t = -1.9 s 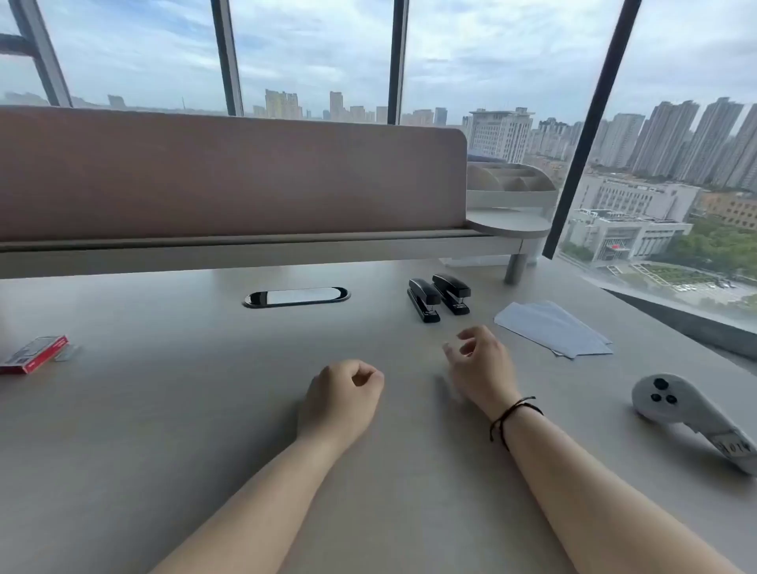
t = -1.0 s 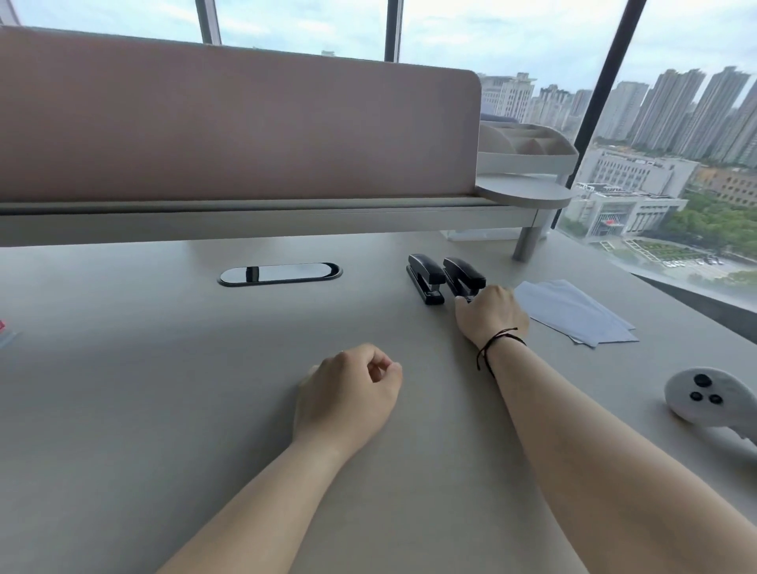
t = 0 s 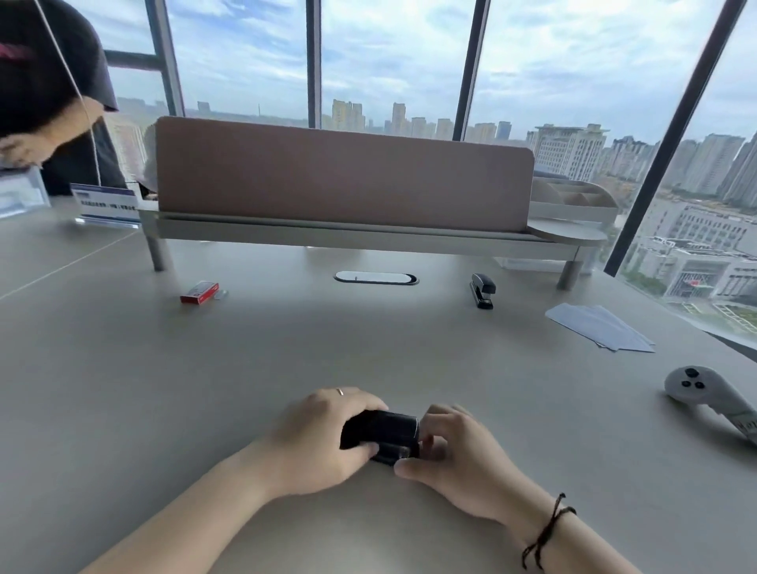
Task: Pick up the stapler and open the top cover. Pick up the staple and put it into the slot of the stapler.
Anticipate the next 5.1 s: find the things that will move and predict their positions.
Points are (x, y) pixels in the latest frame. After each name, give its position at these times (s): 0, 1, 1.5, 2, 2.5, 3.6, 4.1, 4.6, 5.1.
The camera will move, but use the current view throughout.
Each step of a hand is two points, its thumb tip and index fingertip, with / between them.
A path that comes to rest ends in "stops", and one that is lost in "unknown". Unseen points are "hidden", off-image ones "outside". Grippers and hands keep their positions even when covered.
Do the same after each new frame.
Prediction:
black stapler: (381, 434) (305, 469) (291, 475) (296, 472) (308, 476) stops
strip of staples: (221, 295) (221, 295) (221, 295) (221, 295) (221, 295) (219, 297) (217, 303) (289, 325) (332, 417)
left hand: (378, 444)/(390, 408) (241, 419)/(246, 401) (184, 485)/(200, 444) (193, 498)/(201, 463) (202, 326)/(204, 325) (184, 310)/(187, 306) (222, 309)/(209, 295) (284, 330)/(291, 323) (322, 434)/(341, 401)
right hand: (396, 466)/(422, 460) (364, 494)/(389, 478) (365, 496)/(389, 487) (367, 500)/(378, 482) (295, 362)/(296, 350) (212, 296)/(220, 296) (219, 296)/(211, 311) (295, 320)/(282, 343) (337, 420)/(340, 410)

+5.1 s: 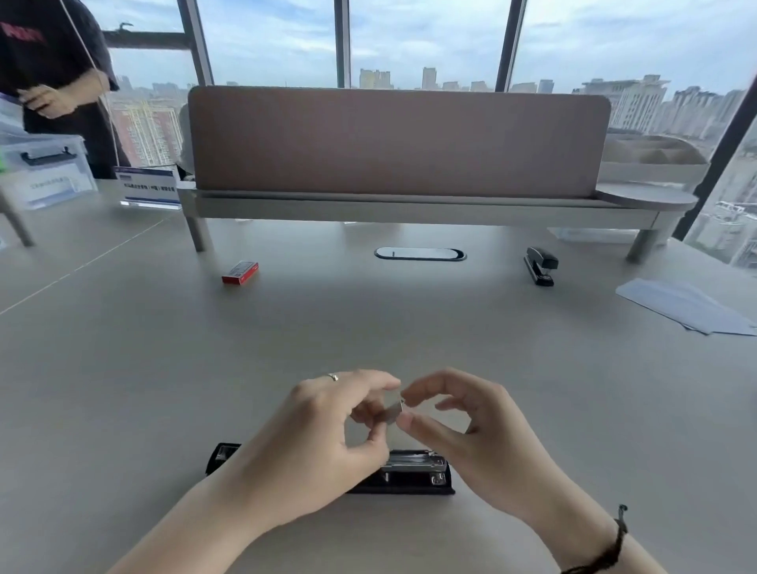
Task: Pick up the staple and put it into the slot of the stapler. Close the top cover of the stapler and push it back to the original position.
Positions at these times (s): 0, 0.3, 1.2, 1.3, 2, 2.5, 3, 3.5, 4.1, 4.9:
black stapler: (384, 472) (384, 472) (363, 471) (361, 473) (380, 477) (364, 470) (349, 470) (358, 468) (392, 458) (395, 464)
strip of staples: (393, 412) (395, 447) (396, 458) (394, 458) (430, 458) (419, 460) (419, 460) (419, 460) hidden hidden
left hand: (383, 430)/(404, 395) (395, 468)/(385, 435) (383, 470)/(376, 476) (380, 474)/(375, 478) (420, 481)/(434, 461) (366, 479)/(377, 430) (286, 487)/(296, 449) (309, 460)/(327, 405) (391, 480)/(402, 418) (395, 481)/(402, 444)
right hand: (400, 416)/(403, 405) (402, 455)/(400, 442) (401, 479)/(406, 458) (408, 485)/(416, 460) (415, 499)/(424, 477) (417, 498)/(426, 477) (418, 483)/(424, 464) (417, 493)/(426, 474) (416, 488)/(426, 474) (427, 483)/(427, 456)

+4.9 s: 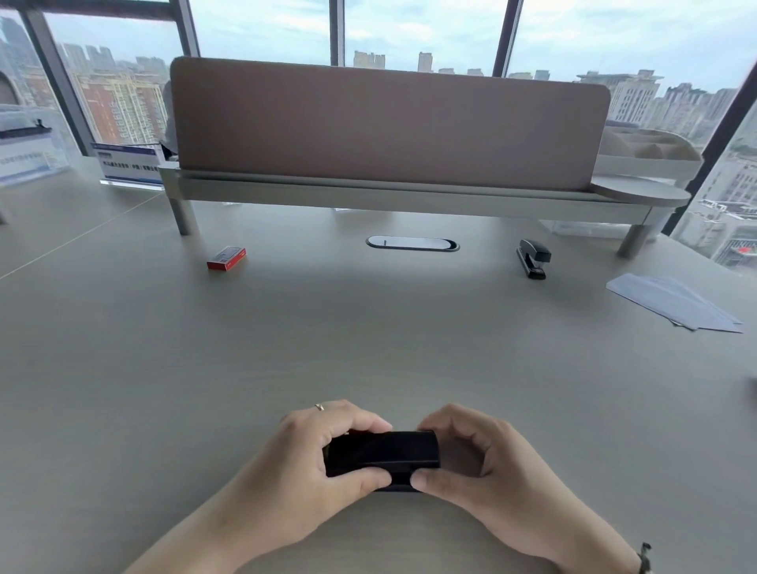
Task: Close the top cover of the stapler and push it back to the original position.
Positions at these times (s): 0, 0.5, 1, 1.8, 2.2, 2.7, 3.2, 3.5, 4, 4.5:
black stapler: (383, 457) (383, 457) (377, 448) (389, 439) (411, 415) (486, 327) (520, 274) (525, 259) (530, 254) (531, 254)
left hand: (383, 475)/(392, 438) (382, 474)/(393, 435) (375, 463)/(364, 413) (380, 492)/(381, 461) (408, 463)/(415, 429) (481, 359)/(484, 343) (519, 294)/(509, 288) (526, 277)/(513, 273) (531, 271)/(519, 272) (510, 304)/(513, 302)
right hand: (416, 478)/(417, 451) (415, 478)/(415, 450) (408, 504)/(416, 453) (396, 503)/(398, 455) (418, 469)/(418, 436) (492, 363)/(487, 353) (524, 300)/(522, 299) (531, 278)/(529, 277) (538, 276)/(540, 281) (532, 297)/(534, 299)

